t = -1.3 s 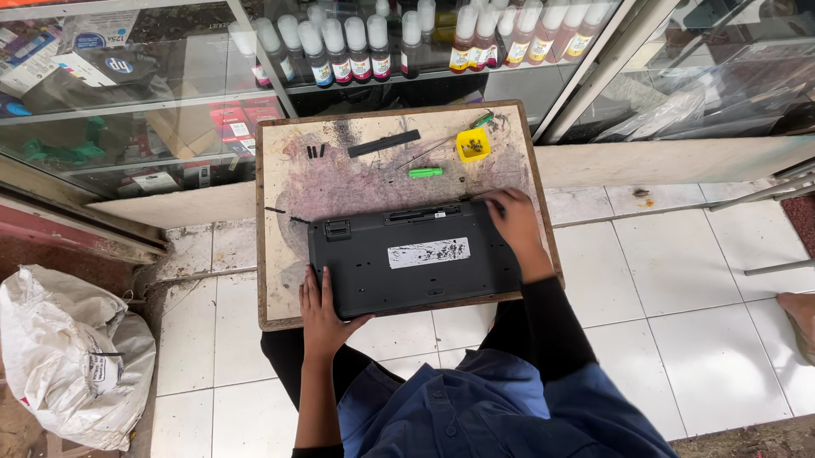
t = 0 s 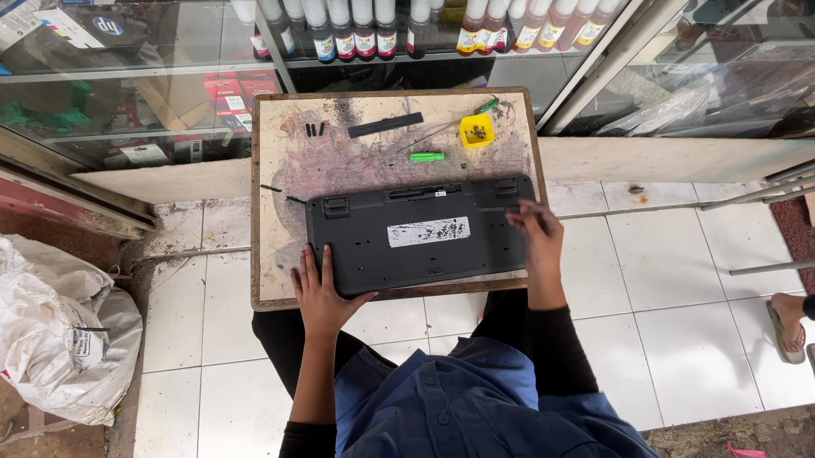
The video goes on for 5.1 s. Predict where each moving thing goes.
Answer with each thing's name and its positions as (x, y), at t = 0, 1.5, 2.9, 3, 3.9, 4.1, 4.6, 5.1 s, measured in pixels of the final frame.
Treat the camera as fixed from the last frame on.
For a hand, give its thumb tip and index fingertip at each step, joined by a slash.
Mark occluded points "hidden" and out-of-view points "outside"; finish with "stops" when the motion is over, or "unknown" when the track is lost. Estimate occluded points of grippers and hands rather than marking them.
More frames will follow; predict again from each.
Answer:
thin black pry tool: (516, 211) (459, 280) (450, 287) (451, 291) (452, 293) (453, 296) (457, 291) (480, 277)
left hand: (375, 294)/(327, 246) (409, 278)/(386, 233) (437, 287)/(431, 271) (437, 280)/(435, 264) (439, 274)/(440, 258) (438, 270)/(445, 253) (433, 266)/(443, 252) (433, 267)/(444, 255)
right hand: (523, 208)/(520, 209) (466, 286)/(464, 283) (457, 288)/(441, 309) (455, 292)/(441, 312) (450, 296)/(462, 316) (451, 297)/(464, 316) (455, 290)/(459, 292) (482, 284)/(487, 284)

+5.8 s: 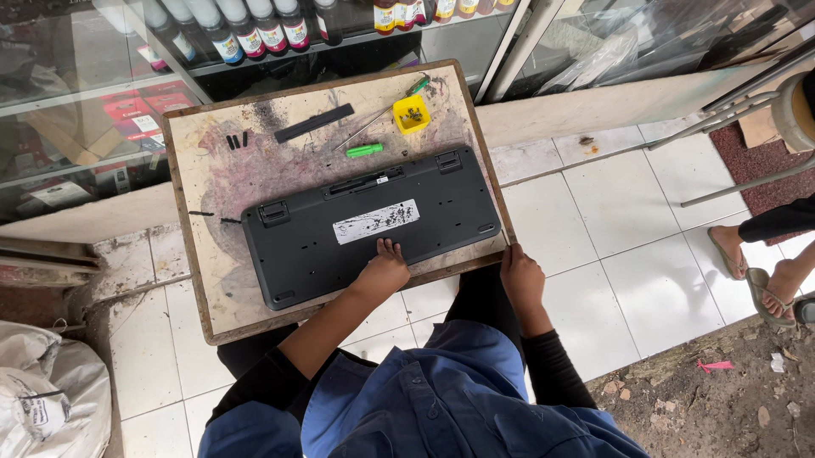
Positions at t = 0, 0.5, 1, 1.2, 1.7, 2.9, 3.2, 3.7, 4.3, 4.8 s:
black keyboard: (371, 225) (371, 225) (371, 225) (371, 225) (371, 225) (369, 228) (368, 227) (401, 217) (379, 221) (372, 227)
thin black pry tool: (508, 243) (415, 288) (419, 278) (419, 278) (417, 275) hidden hidden (404, 296) hidden hidden
left hand: (395, 266)/(398, 249) (391, 262)/(399, 248) (392, 268)/(397, 248) (401, 277)/(396, 250) (390, 271)/(398, 212) (487, 238)/(497, 222) (489, 240)/(505, 214) (539, 219)/(542, 209) (518, 216)/(522, 211) (512, 228)/(519, 217)
right hand: (509, 251)/(511, 252) (412, 290)/(417, 289) (418, 281)/(424, 283) (417, 278)/(426, 287) (418, 276)/(430, 285) (423, 290)/(429, 298) (425, 289)/(428, 298) (399, 303)/(408, 302) (414, 284)/(422, 299) (456, 261)/(456, 267)

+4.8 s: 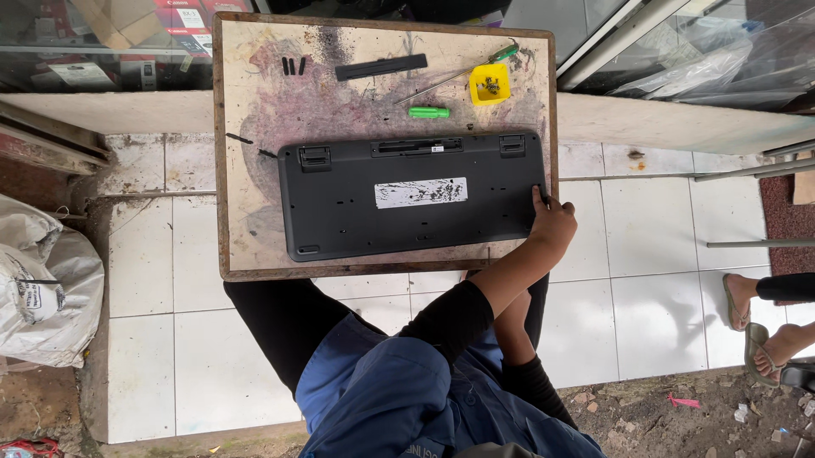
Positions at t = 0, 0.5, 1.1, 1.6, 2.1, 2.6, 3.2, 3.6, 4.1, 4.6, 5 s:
thin black pry tool: hidden hidden hidden hidden (555, 234) (467, 274) (477, 271) (482, 270) (459, 271) (424, 276) (417, 271)
left hand: (547, 231)/(558, 222) (549, 208)/(586, 196) (551, 236)/(571, 229) (527, 245)/(531, 237) (573, 217)/(568, 215) (466, 278)/(473, 278) (475, 272)/(481, 280) (481, 268)/(484, 281) (463, 265)/(473, 279) (428, 269)/(437, 283) (423, 266)/(431, 284)
right hand: (487, 252)/(483, 259) (572, 261)/(561, 262) (537, 233)/(536, 237) (535, 234)/(529, 239) (534, 245)/(527, 243) (534, 245)/(532, 242) (539, 243)/(534, 243) (530, 243)/(531, 241) (524, 238)/(529, 236) stops

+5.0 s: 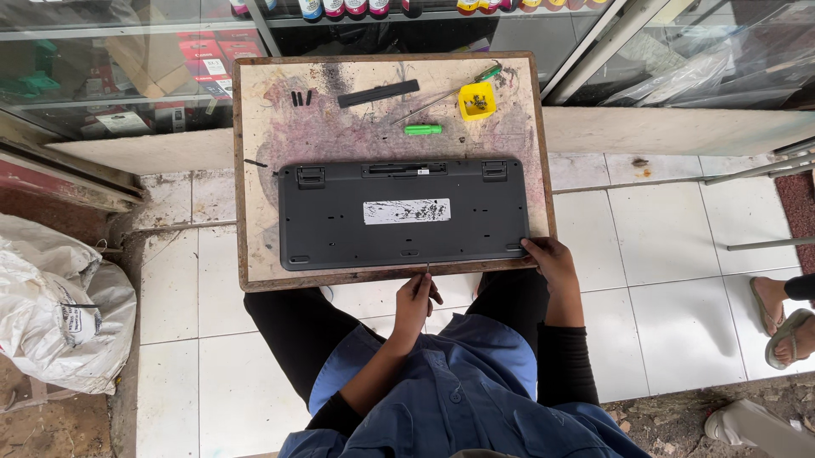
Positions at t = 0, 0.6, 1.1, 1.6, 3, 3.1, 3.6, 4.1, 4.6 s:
thin black pry tool: (423, 280) (414, 282) (404, 283) (346, 291) (264, 277) (267, 277) (302, 291) (293, 288) (289, 284)
left hand: (427, 274)/(436, 291) (419, 275)/(430, 289) (407, 275)/(420, 289) (347, 278)/(363, 289) (262, 283)/(266, 285) (268, 280)/(271, 281) (304, 287)/(312, 301) (295, 283)/(303, 294) (290, 282)/(291, 283)

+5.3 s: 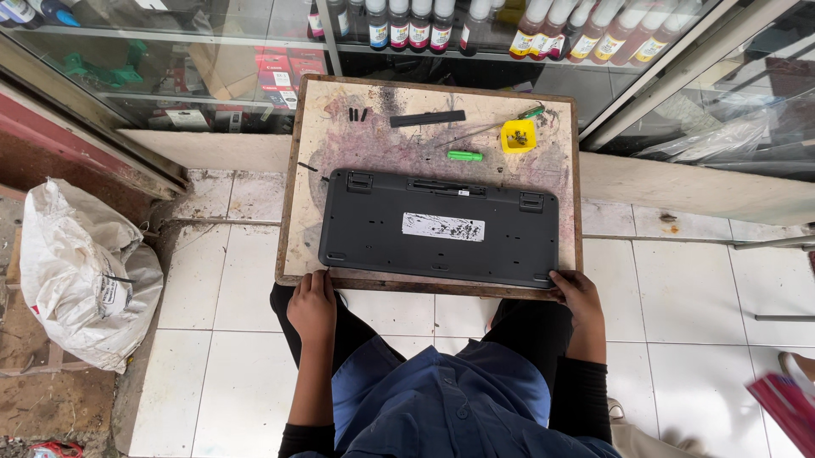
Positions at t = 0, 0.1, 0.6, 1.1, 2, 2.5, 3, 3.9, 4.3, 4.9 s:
thin black pry tool: (325, 274) (324, 273) (317, 280) (326, 274) (320, 276) hidden hidden (304, 272) (309, 273) (306, 256)
left hand: (324, 274)/(321, 275) (325, 275)/(322, 276) (322, 274)/(328, 279) (323, 277)/(322, 274) (320, 273)/(321, 275) (319, 272)/(318, 268) (314, 265)/(313, 268) (308, 266)/(308, 263) (311, 268)/(312, 264) (308, 252)/(309, 247)

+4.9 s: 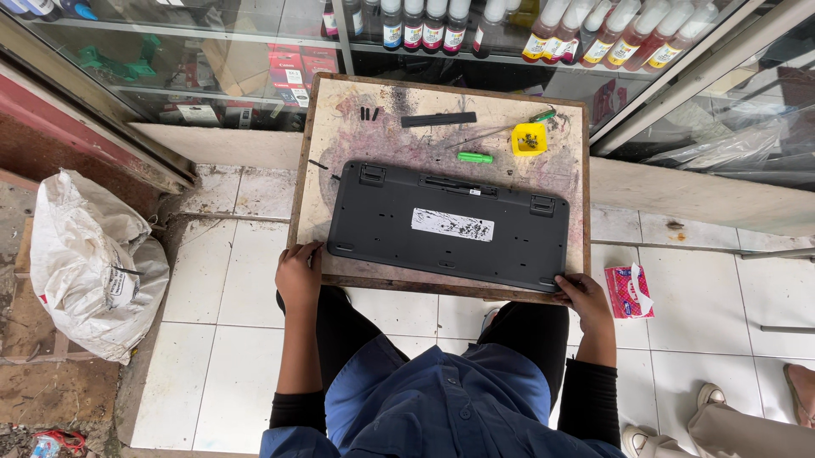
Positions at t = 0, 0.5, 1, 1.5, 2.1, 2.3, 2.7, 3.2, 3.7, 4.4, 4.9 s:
thin black pry tool: (315, 252) (322, 237) (320, 231) (318, 253) (321, 254) (320, 250) (320, 230) stops
left hand: (316, 248)/(318, 243) (323, 235)/(327, 229) (326, 227)/(327, 225) (325, 248)/(328, 244) (324, 248)/(327, 242) (324, 244)/(326, 240) (327, 228)/(332, 222) (333, 233)/(337, 228) stops
right hand: (553, 274)/(561, 277) (553, 276)/(561, 279) (555, 277)/(562, 279) (555, 277)/(562, 278) (556, 278)/(563, 279) (556, 277)/(563, 278) (556, 278)/(564, 279) (557, 275)/(569, 278) (494, 266)/(506, 230) (583, 231)/(594, 227) (432, 184)/(435, 162)

